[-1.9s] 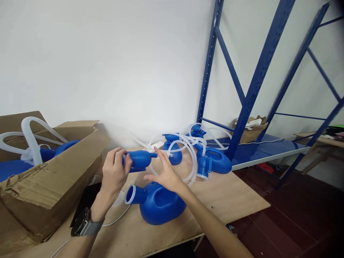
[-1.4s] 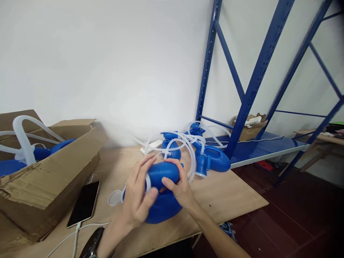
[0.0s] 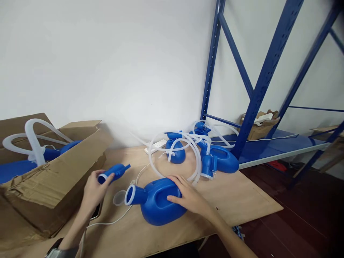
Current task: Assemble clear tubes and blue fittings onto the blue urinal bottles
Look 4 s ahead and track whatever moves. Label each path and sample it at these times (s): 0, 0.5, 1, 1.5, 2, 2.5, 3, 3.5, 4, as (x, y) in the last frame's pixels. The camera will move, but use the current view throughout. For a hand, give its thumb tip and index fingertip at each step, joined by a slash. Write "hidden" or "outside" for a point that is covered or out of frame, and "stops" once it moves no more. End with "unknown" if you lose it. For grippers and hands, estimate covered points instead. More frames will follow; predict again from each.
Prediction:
blue funnel fitting with handle: (114, 173) (120, 173) (121, 176) stops
clear round cap with tab: (119, 198) (119, 198) (119, 195) (120, 192) (135, 192) (137, 190) stops
left hand: (112, 171)/(105, 171) (122, 179)/(119, 173) (127, 200)/(130, 187) (128, 182)/(128, 181) (140, 190)/(139, 179) (142, 195)/(146, 177) (142, 184)/(139, 190) (141, 183)/(139, 188) (142, 183)/(136, 193)
right hand: (167, 195)/(165, 176) (197, 187)/(186, 180) (192, 182)/(186, 177) (157, 197)/(154, 181) (156, 195)/(154, 182) (155, 195)/(154, 182) (144, 192)/(146, 182) (144, 190)/(143, 187) (144, 190)/(142, 188)

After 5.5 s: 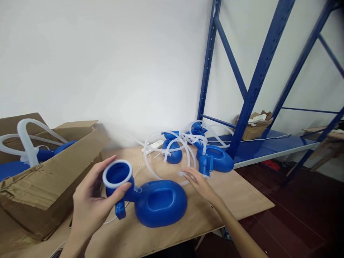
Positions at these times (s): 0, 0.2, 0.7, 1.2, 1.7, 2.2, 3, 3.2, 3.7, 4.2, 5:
blue funnel fitting with handle: (118, 183) (141, 191) (153, 193) (157, 188) (157, 185) (151, 175) (175, 179) (172, 180) (168, 175) (169, 175) (172, 176)
blue urinal bottle: (160, 204) (160, 204) (160, 204) (160, 204) (160, 204) (160, 204) (160, 204) (160, 204) (160, 204) (160, 204) (155, 209)
clear tube with cap connector: (188, 156) (186, 155) (181, 145) (170, 139) (165, 138) (160, 139) (153, 147) (151, 147) (124, 162) (104, 172) (99, 176)
left hand: (128, 178)/(116, 158) (148, 187)/(140, 167) (156, 167)/(153, 163) (161, 162)/(151, 158) (154, 161)/(152, 158) (139, 154)/(139, 160) (165, 177)/(163, 160) (160, 174)/(158, 164) (126, 171)/(126, 164) (124, 186)/(124, 162) (129, 197)/(133, 176)
right hand: (185, 174)/(180, 172) (180, 175)/(175, 173) (165, 152)/(167, 146) (163, 153)/(155, 152) (153, 178)/(155, 159) (158, 170)/(156, 153) (172, 188)/(172, 164) (173, 193)/(169, 168) (165, 183)/(169, 162) (168, 182)/(168, 166) (132, 194)/(131, 172)

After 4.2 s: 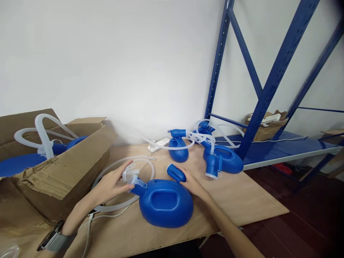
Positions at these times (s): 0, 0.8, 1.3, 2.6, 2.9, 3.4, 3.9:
blue urinal bottle: (165, 203) (166, 206) (170, 211) (169, 203) stops
clear round cap with tab: (132, 183) (137, 183) (138, 187) (154, 169) (165, 178) (176, 173) (174, 174)
clear tube with cap connector: (115, 167) (110, 171) (111, 174) (105, 162) (104, 169) (103, 179) (108, 182)
left hand: (132, 181)/(132, 159) (137, 193)/(141, 172) (137, 196)/(140, 178) (141, 183)/(138, 166) (143, 185)/(140, 162) (137, 190)/(133, 172) (151, 190)/(135, 176)
right hand: (175, 180)/(175, 165) (140, 190)/(139, 169) (144, 184)/(136, 175) (146, 168)/(141, 160) (164, 155)/(155, 160) (167, 167)/(167, 158) (165, 170)/(167, 167)

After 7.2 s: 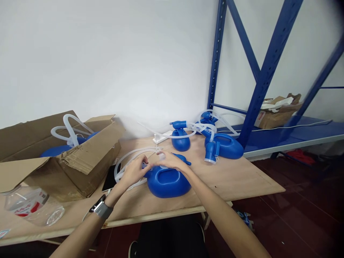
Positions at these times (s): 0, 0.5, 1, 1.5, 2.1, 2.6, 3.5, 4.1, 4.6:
blue funnel fitting with handle: (181, 159) (181, 159) (178, 153) (155, 146) (147, 165) (146, 163) (148, 174) (150, 177) (152, 178)
blue urinal bottle: (168, 181) (161, 175) (159, 172) (151, 167) stops
clear round cap with tab: (169, 161) (193, 161) (193, 168) (179, 166) (155, 151) (147, 154) (142, 170) (144, 175) (147, 172)
clear tube with cap connector: (119, 163) (127, 152) (126, 149) (117, 154) stops
left hand: (151, 163)/(147, 164) (145, 156)/(142, 159) (151, 152)/(149, 151) (150, 144)/(146, 136) (158, 156)/(156, 147) (146, 151)/(145, 148) (144, 166)/(149, 158) (150, 168)/(152, 165) (151, 162)/(146, 173)

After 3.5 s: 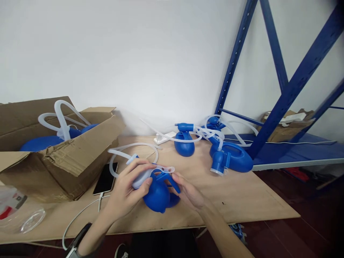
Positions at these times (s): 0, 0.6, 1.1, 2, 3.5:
blue funnel fitting with handle: (157, 193) (157, 194) (158, 195) (169, 189) (174, 162)
blue urinal bottle: (169, 197) (169, 197) (169, 197) (169, 197) (156, 182)
clear round cap with tab: (144, 178) (145, 184) (149, 180) (155, 177) (165, 161)
clear tube with cap connector: (114, 155) (114, 155) (114, 155) (114, 155) (101, 164)
left hand: (150, 178)/(158, 168) (157, 182)/(160, 177) (159, 174)/(152, 187) (164, 179)/(164, 164) (147, 175)/(146, 167)
right hand: (171, 172)/(157, 167) (161, 174)/(155, 164) (160, 177)/(157, 164) (176, 172)/(169, 163) (163, 152)/(164, 149)

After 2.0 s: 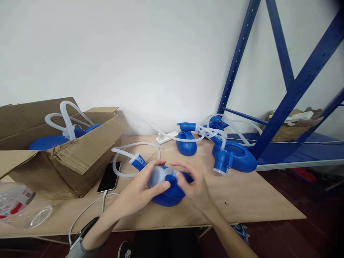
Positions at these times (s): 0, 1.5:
blue funnel fitting with handle: (172, 188) (177, 161)
blue urinal bottle: (164, 194) (160, 181)
clear round cap with tab: (158, 176) (168, 160)
clear tube with cap connector: (117, 154) (106, 163)
left hand: (166, 177)/(166, 164) (150, 173)/(148, 166)
right hand: (178, 171)/(172, 163) (165, 152)/(166, 148)

